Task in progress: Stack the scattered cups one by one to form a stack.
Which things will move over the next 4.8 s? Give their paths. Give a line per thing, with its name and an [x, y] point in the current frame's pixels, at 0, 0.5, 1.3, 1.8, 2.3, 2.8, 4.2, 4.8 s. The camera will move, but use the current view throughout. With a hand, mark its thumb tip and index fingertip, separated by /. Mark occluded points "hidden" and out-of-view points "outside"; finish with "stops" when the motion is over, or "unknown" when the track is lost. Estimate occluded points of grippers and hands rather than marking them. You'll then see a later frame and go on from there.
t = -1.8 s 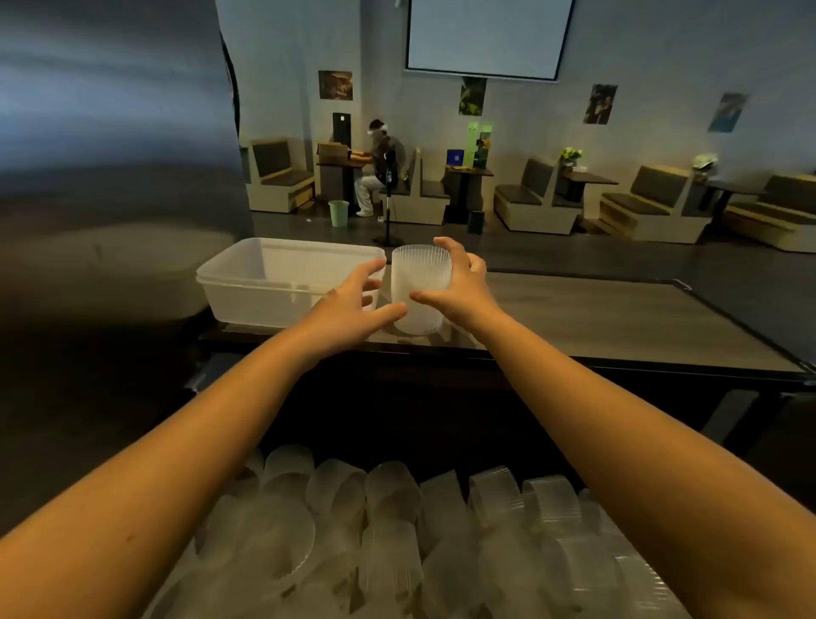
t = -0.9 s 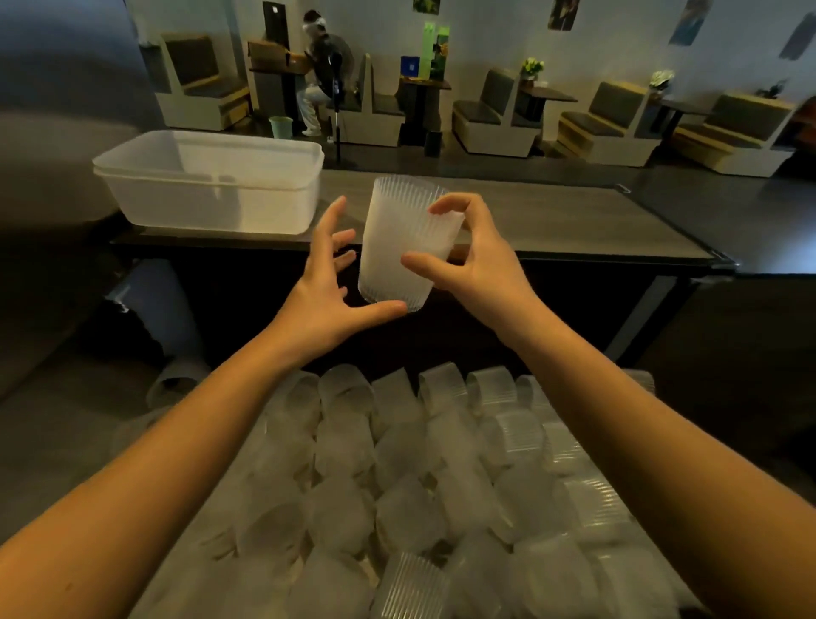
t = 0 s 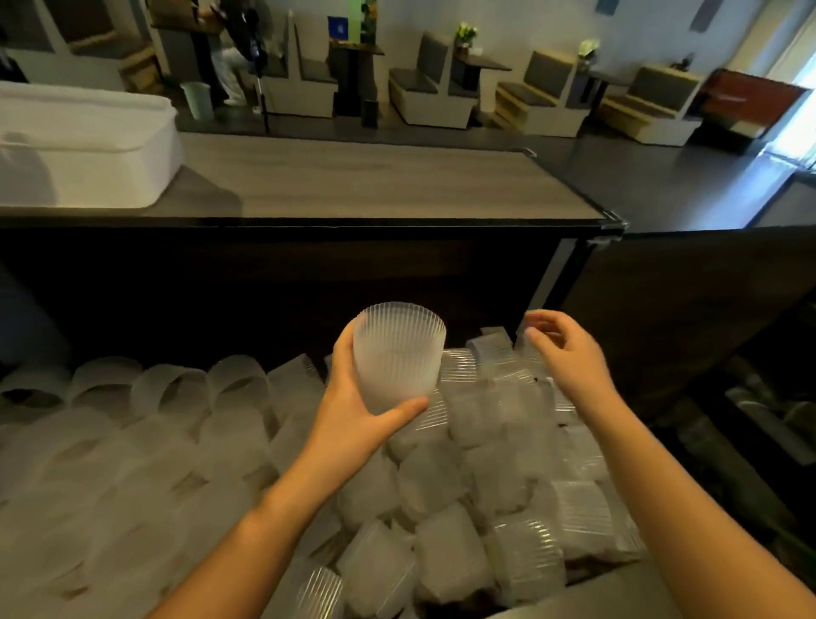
stack of ribbed translucent cups: [398, 357] [457, 369] [478, 374] [492, 370] [496, 376] [503, 385] [543, 406] [551, 409]
ribbed translucent cup: [532, 342] [541, 353] [551, 295] [522, 354] hidden hidden hidden hidden
ribbed translucent cup: [561, 398] [561, 398] [561, 398] [561, 398] [561, 398] [576, 389] hidden hidden
ribbed translucent cup: [583, 451] [583, 451] [583, 451] [583, 451] [583, 451] [583, 451] [596, 446] [624, 373]
left hand: [429, 402]/[369, 311] [480, 406]/[432, 332] [495, 414]/[459, 331] [513, 419]/[474, 323] [506, 419]/[476, 330] [513, 429]/[487, 338] [548, 452]/[532, 357] [555, 457]/[543, 363]
right hand: [527, 328]/[524, 311] [555, 349]/[564, 336] [576, 308]/[584, 278] [536, 366]/[518, 348] [577, 370]/[583, 347] [585, 376]/[581, 357] [604, 436]/[598, 414] [642, 386]/[654, 349]

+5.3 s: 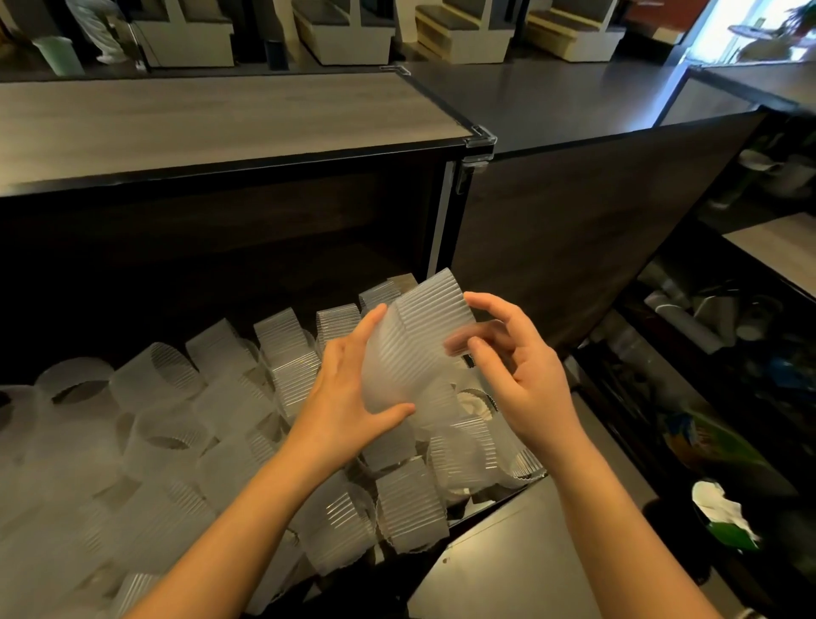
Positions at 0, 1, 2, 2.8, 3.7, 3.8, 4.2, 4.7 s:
stack of ribbed translucent cups: [402, 360] [420, 350] [418, 347] [409, 356] [357, 328] [355, 330] [351, 333] [360, 341]
ribbed translucent cup: [516, 451] [516, 451] [518, 395] [474, 324] hidden hidden hidden hidden
ribbed translucent cup: [425, 306] [425, 306] [425, 306] [425, 306] [429, 312] [432, 315] [440, 264] [416, 291]
left hand: [419, 404]/[388, 308] [424, 403]/[394, 307] [423, 402]/[393, 304] [418, 409]/[403, 310] [370, 389]/[323, 295] [368, 394]/[320, 298] [364, 394]/[315, 297] [372, 398]/[335, 304]
right hand: [466, 339]/[464, 293] [508, 432]/[497, 361] [521, 370]/[516, 347] [462, 302]/[455, 305] [438, 309]/[438, 313] [434, 312]/[441, 323] [464, 263]/[461, 255] [418, 283]/[407, 273]

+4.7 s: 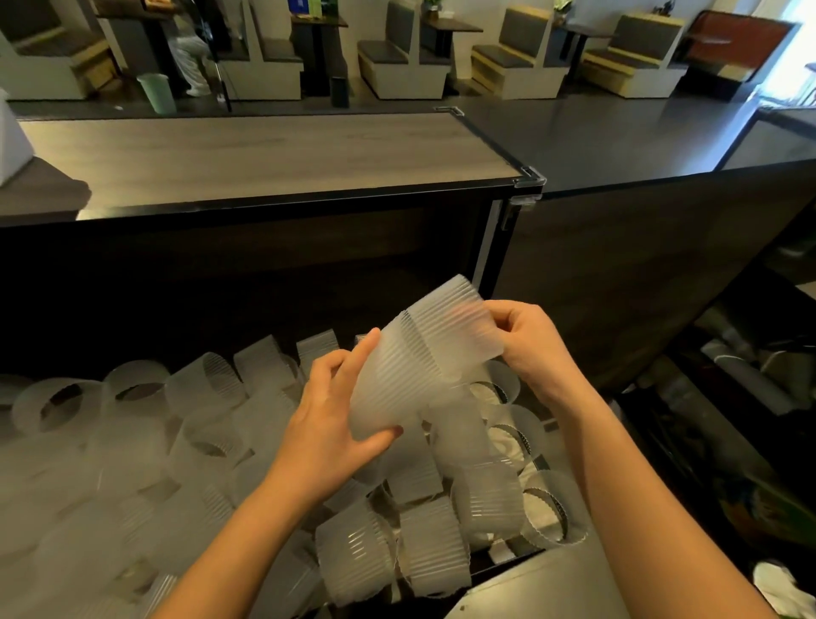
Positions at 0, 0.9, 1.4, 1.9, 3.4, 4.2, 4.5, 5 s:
stack of ribbed translucent cups: [396, 373] [408, 370] [406, 367] [424, 375] [445, 379] [437, 394] [442, 395] [454, 397]
ribbed translucent cup: [495, 383] [492, 377] [492, 374] [497, 322] hidden hidden hidden hidden
ribbed translucent cup: [515, 435] [515, 435] [515, 435] [515, 435] [516, 411] [511, 351] [503, 368] hidden
left hand: [403, 430]/[376, 335] [406, 430]/[383, 337] [404, 428]/[382, 334] [418, 434]/[402, 339] [430, 439]/[422, 344] [424, 447]/[425, 350] [432, 451]/[428, 353] [430, 456]/[430, 360]
right hand: [457, 319]/[447, 309] [495, 380]/[508, 353] [515, 371]/[511, 365] [510, 314]/[488, 306] [542, 400]/[530, 395] [528, 340]/[504, 334] [523, 360]/[497, 349] [539, 407]/[533, 388]

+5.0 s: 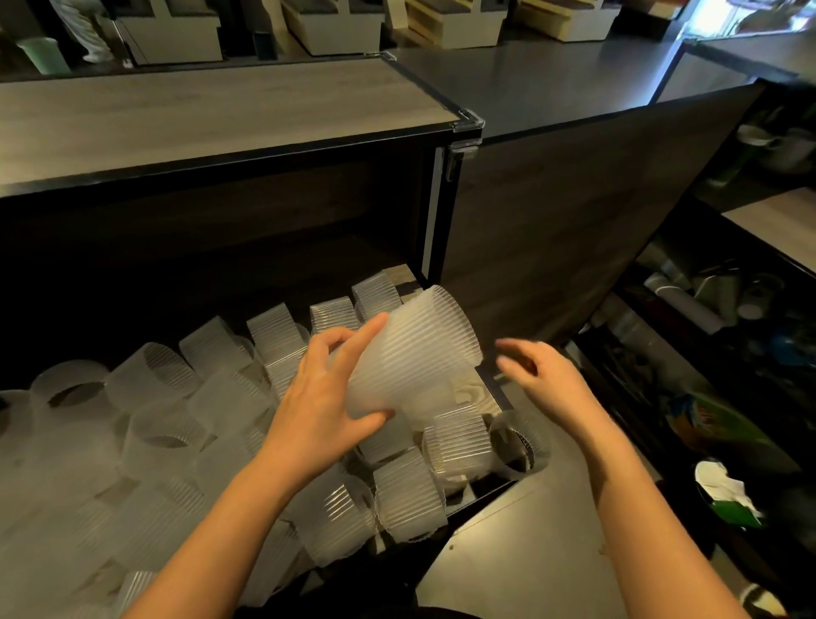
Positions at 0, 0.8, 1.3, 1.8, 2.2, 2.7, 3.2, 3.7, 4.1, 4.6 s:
stack of ribbed translucent cups: [412, 351] [404, 348] [394, 362] [410, 360] [407, 352] [377, 343] [371, 347] [368, 343] [356, 334] [342, 328]
ribbed translucent cup: [518, 444] [553, 310] [474, 316] [443, 341] hidden hidden hidden hidden hidden hidden
ribbed translucent cup: [458, 443] [458, 443] [458, 443] [458, 443] [458, 443] [482, 394] [448, 279] [394, 319] hidden hidden
ribbed translucent cup: [430, 400] [430, 400] [430, 400] [430, 400] [430, 400] [430, 400] [430, 400] [430, 400] [430, 400] [446, 324]
left hand: [396, 412]/[382, 316] [388, 410]/[371, 315] [380, 422]/[367, 324] [391, 421]/[380, 324] [387, 416]/[372, 318] [361, 406]/[335, 309] [358, 411]/[333, 313] [358, 408]/[329, 313] [343, 401]/[310, 309] [333, 394]/[297, 305]
right hand: [497, 352]/[491, 335] [536, 297]/[537, 291] [467, 301]/[457, 285] [463, 305]/[442, 295] [463, 405]/[458, 395] [500, 370]/[483, 342] [484, 291]/[478, 258] [428, 331]/[403, 300] [429, 363]/[438, 334] [474, 310]/[457, 302]

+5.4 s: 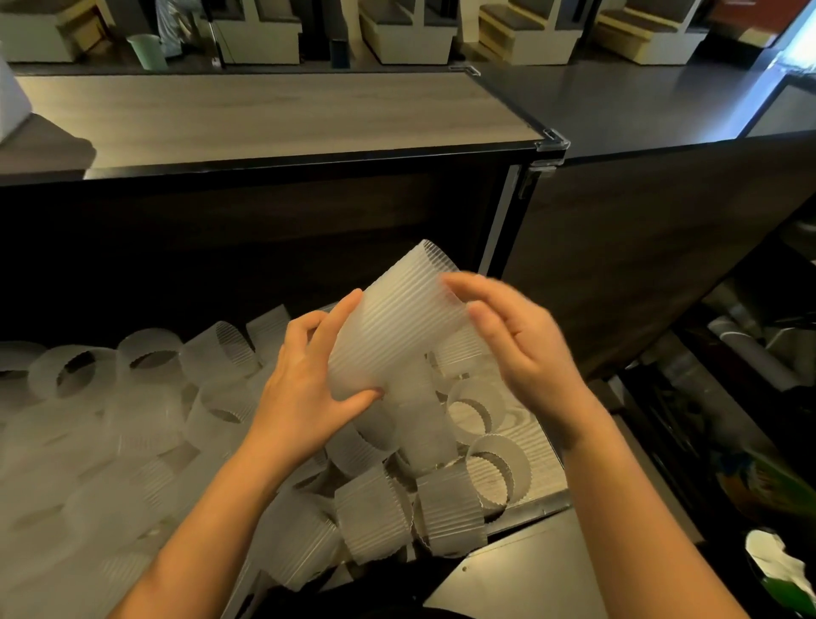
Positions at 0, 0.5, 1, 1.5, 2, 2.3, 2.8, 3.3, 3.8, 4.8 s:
stack of ribbed translucent cups: [394, 322] [369, 315] [373, 316] [378, 310] [376, 317] [375, 317] [370, 318] [371, 316] [366, 313] [359, 314]
ribbed translucent cup: [464, 350] [452, 345] [491, 216] [415, 271] hidden hidden hidden hidden hidden hidden
ribbed translucent cup: [444, 308] [444, 308] [444, 308] [444, 308] [444, 308] [444, 311] [447, 256] [428, 229] hidden hidden
left hand: [386, 390]/[362, 294] [357, 385]/[318, 289] [359, 384]/[328, 286] [364, 384]/[332, 286] [363, 390]/[329, 296] [359, 389]/[324, 295] [355, 387]/[320, 293] [355, 386]/[319, 292] [348, 385]/[317, 297] [343, 389]/[311, 300]
right hand: [468, 299]/[445, 272] [457, 336]/[460, 317] [522, 234]/[531, 199] [448, 288]/[437, 260] [444, 302]/[455, 283] [442, 301]/[456, 283] [468, 275]/[459, 262] [467, 279]/[450, 266] [478, 273]/[456, 252] [443, 304]/[440, 302]

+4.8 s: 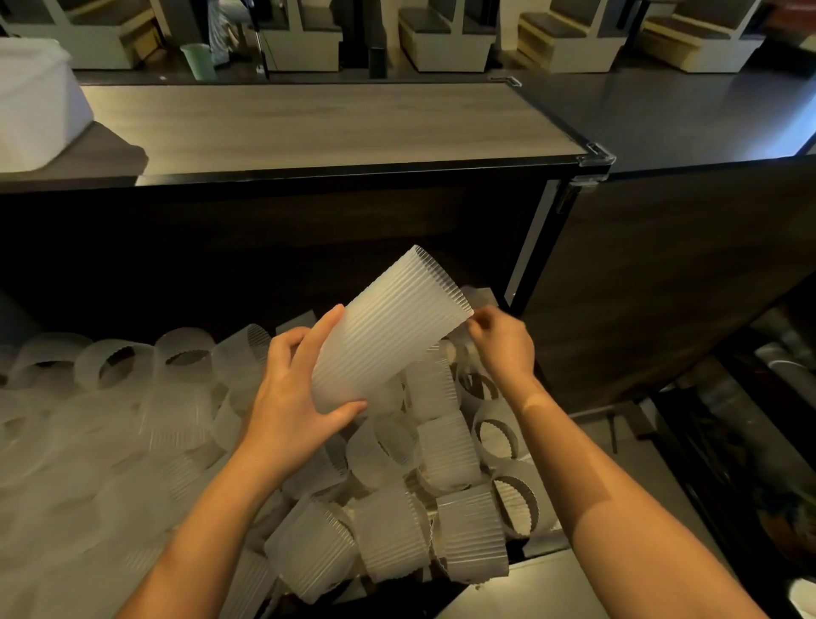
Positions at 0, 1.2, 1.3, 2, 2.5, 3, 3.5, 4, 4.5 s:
stack of ribbed translucent cups: [388, 327] [405, 327] [405, 326] [407, 327] [409, 329] [426, 335] [428, 340] [441, 355] [451, 363]
ribbed translucent cup: [479, 380] [479, 380] [480, 396] [564, 247] [486, 304] hidden hidden hidden hidden
ribbed translucent cup: [500, 431] [500, 431] [500, 431] [500, 431] [500, 431] [500, 431] [510, 430] [610, 303] [531, 346]
left hand: [367, 401]/[340, 311] [379, 402]/[352, 308] [377, 401]/[353, 309] [382, 402]/[351, 308] [383, 410]/[358, 314] [390, 412]/[370, 315] [393, 415]/[373, 319] [398, 427]/[388, 328] [406, 429]/[399, 332]
right hand: [472, 317]/[468, 315] [471, 372]/[471, 354] [464, 385]/[467, 367] [580, 266]/[562, 256] [505, 309]/[474, 304] [523, 392]/[517, 371] [520, 399]/[509, 390] [557, 275]/[552, 259] [511, 311]/[500, 285]

